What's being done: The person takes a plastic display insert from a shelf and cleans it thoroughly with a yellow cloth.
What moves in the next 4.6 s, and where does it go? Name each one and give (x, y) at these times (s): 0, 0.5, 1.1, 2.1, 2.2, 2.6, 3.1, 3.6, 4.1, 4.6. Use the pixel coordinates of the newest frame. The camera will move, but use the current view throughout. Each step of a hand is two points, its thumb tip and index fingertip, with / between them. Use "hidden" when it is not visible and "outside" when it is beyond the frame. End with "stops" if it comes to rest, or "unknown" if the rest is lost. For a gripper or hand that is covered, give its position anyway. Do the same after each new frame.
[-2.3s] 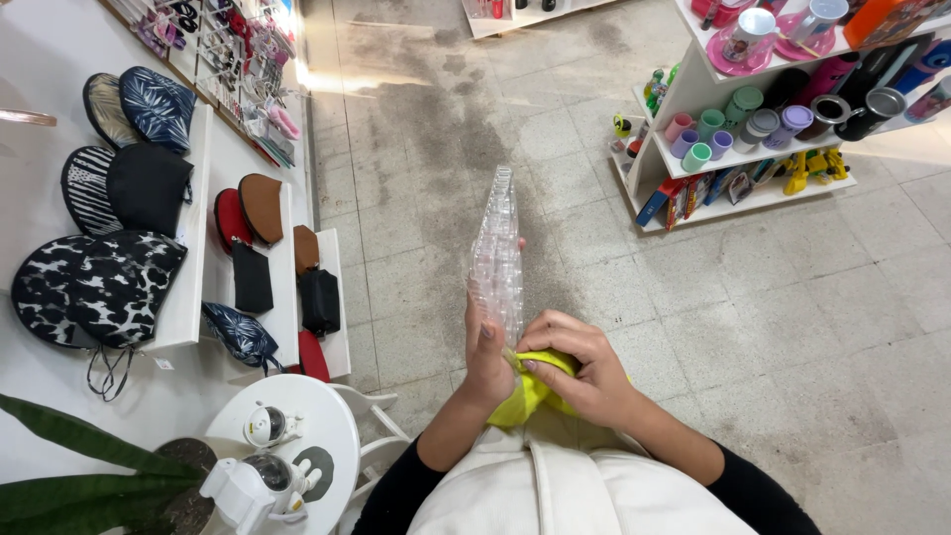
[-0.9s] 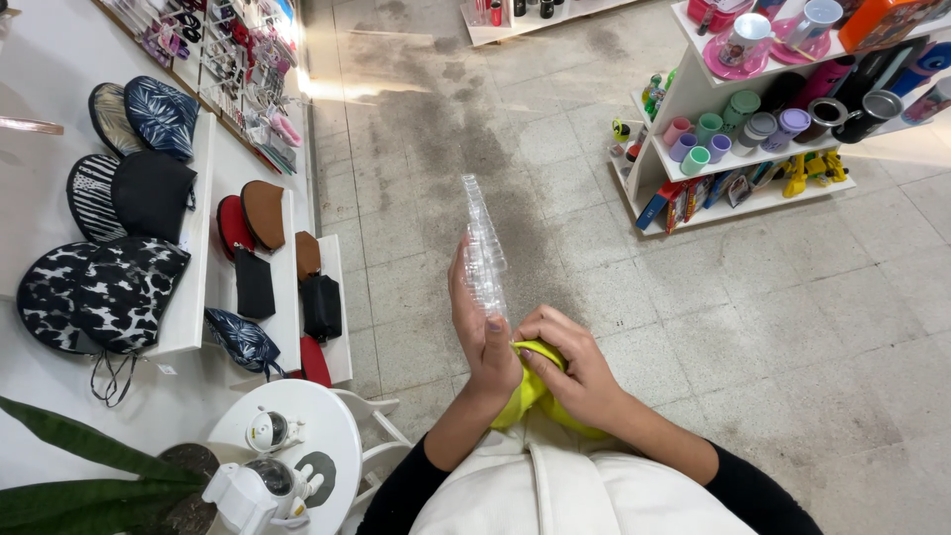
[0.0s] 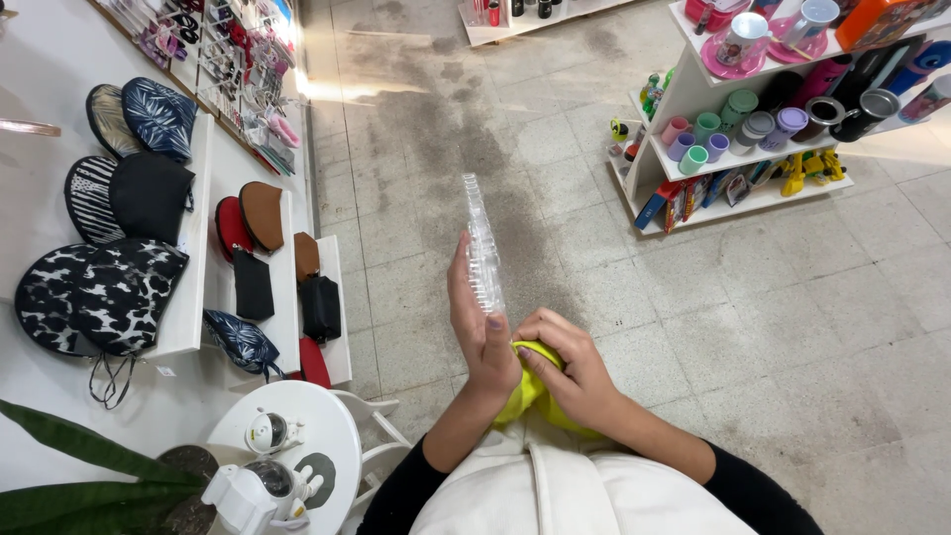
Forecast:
clear plastic display insert: (484, 256) (473, 237) (497, 249) (533, 262) (534, 264) (530, 273) (553, 282) (576, 282) (562, 264) (554, 269)
yellow cloth: (533, 385) (546, 346) (539, 367) (567, 362) (617, 358) (572, 382) (574, 358) (574, 391) (574, 378) (563, 388)
left hand: (491, 313)/(464, 240) (421, 255)/(486, 198) (459, 288)/(508, 208) (485, 272)/(547, 219) (490, 278)/(548, 222) (514, 326)/(532, 227) (509, 310)/(569, 244) (569, 343)/(564, 245) (547, 333)/(548, 244) (538, 335)/(547, 243)
right hand: (522, 354)/(513, 347) (566, 321)/(562, 304) (542, 343)/(532, 324) (557, 333)/(544, 312) (556, 333)/(545, 311) (565, 330)/(554, 317) (561, 327)/(555, 307) (576, 334)/(565, 312) (559, 335)/(555, 316) (559, 339)/(548, 319)

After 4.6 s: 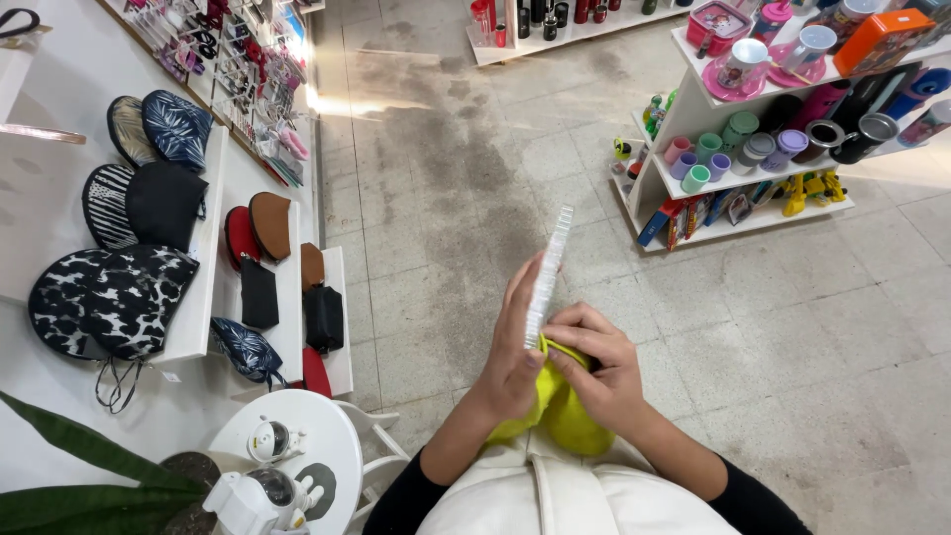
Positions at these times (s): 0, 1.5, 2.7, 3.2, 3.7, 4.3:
clear plastic display insert: (547, 282) (537, 293) (561, 281) (516, 281) (545, 297) (546, 298)
yellow cloth: (559, 401) (632, 350) (583, 360) (549, 374) (644, 372) (568, 399)
left hand: (532, 347)/(539, 258) (522, 308)/(542, 266) (544, 340)/(550, 261) (488, 305)/(526, 254) (525, 307)/(553, 267) (527, 317)/(552, 270)
right hand: (553, 353)/(543, 333) (554, 331)/(536, 312) (560, 335)/(564, 319) (546, 346)/(523, 318) (562, 329)/(545, 312) (554, 346)/(539, 331)

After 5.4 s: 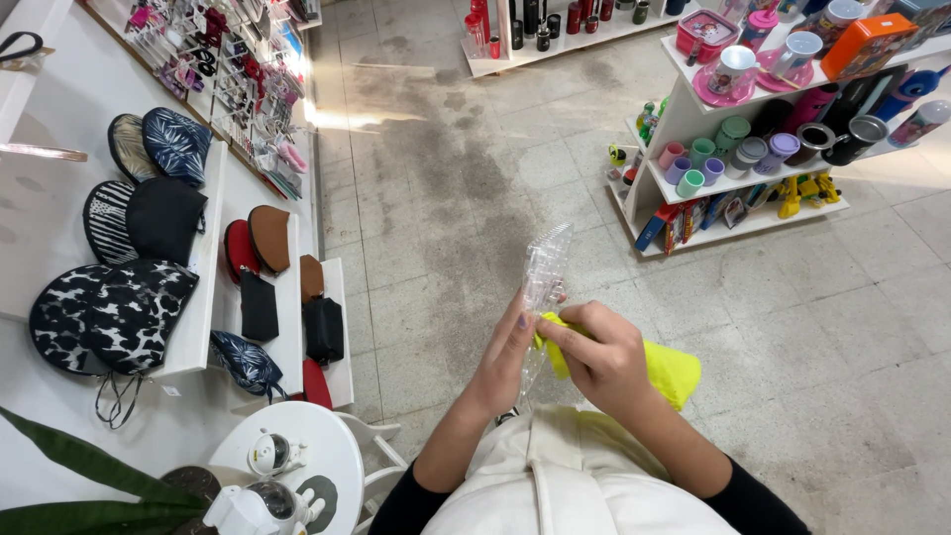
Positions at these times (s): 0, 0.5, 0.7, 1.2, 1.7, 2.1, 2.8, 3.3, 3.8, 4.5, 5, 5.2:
clear plastic display insert: (544, 308) (552, 302) (522, 294) (539, 306) (545, 319) (554, 325) (566, 328) (563, 332) (565, 327) (576, 327) (588, 326) (584, 322)
yellow cloth: (639, 369) (559, 403) (573, 402) (646, 366) (581, 388) (594, 360) (604, 366) (616, 383) (605, 368) (657, 368) (622, 407) (618, 406)
left hand: (524, 315)/(551, 276) (550, 350)/(542, 261) (486, 300)/(524, 251) (488, 303)/(556, 258) (492, 311)/(561, 274) (500, 321)/(565, 286) (543, 356)/(558, 300) (536, 354)/(574, 303) (546, 352)/(571, 296) (558, 361)/(582, 290) (567, 374)/(584, 291) (564, 376)/(579, 286)
right hand: (561, 342)/(538, 324) (550, 356)/(548, 346) (565, 348)/(555, 334) (568, 331)/(560, 311) (566, 335)/(561, 316) (594, 322)/(591, 301) (599, 326)/(584, 307) (598, 336)/(582, 310) (601, 321)/(588, 301) (611, 319)/(596, 302) (600, 339)/(591, 314) (613, 331)/(597, 305)

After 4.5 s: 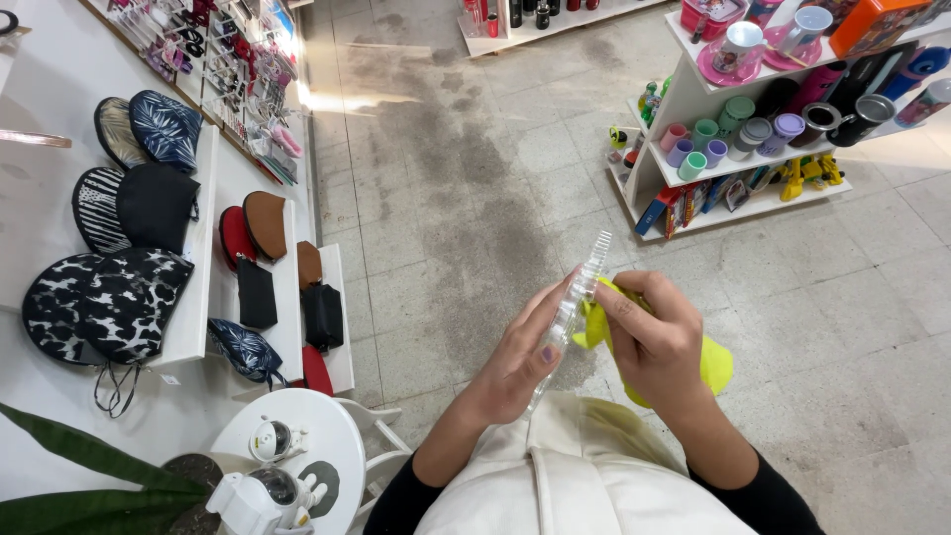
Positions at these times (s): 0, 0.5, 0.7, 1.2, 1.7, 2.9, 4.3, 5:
clear plastic display insert: (572, 312) (584, 311) (580, 307) (571, 296) (557, 312) (582, 307) (554, 286) (555, 290)
yellow cloth: (654, 354) (618, 391) (615, 390) (597, 376) (592, 369) (618, 360) (582, 379) (579, 377)
left hand: (552, 348)/(578, 273) (562, 361)/(581, 274) (559, 363)/(576, 270) (546, 352)/(568, 264) (533, 335)/(576, 282) (554, 332)/(596, 288) (533, 319)/(577, 268) (538, 328)/(575, 278)
right hand: (608, 304)/(592, 287) (597, 323)/(588, 298) (610, 315)/(595, 288) (583, 318)/(578, 298) (585, 314)/(579, 294) (627, 306)/(636, 291) (575, 326)/(578, 310) (585, 325)/(585, 299)

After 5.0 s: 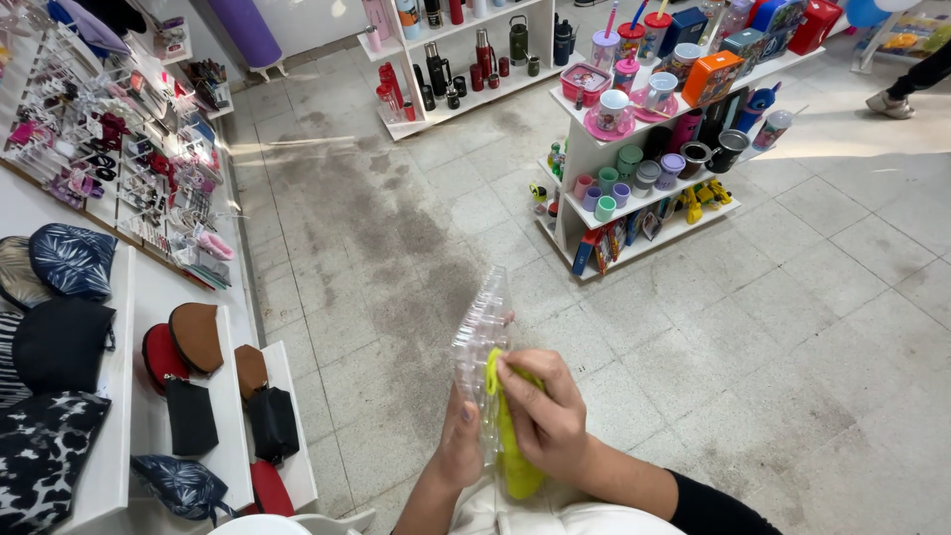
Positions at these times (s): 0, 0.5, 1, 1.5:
clear plastic display insert: (478, 364) (482, 367) (502, 369) (495, 350)
yellow cloth: (513, 438) (532, 441) (531, 438) (528, 451)
left hand: (469, 403)/(495, 350) (468, 387)/(497, 342) (485, 392)/(493, 327) (495, 388)/(483, 319)
right hand: (509, 388)/(500, 364) (502, 402)/(482, 374) (513, 400)/(497, 385) (514, 393)/(499, 379)

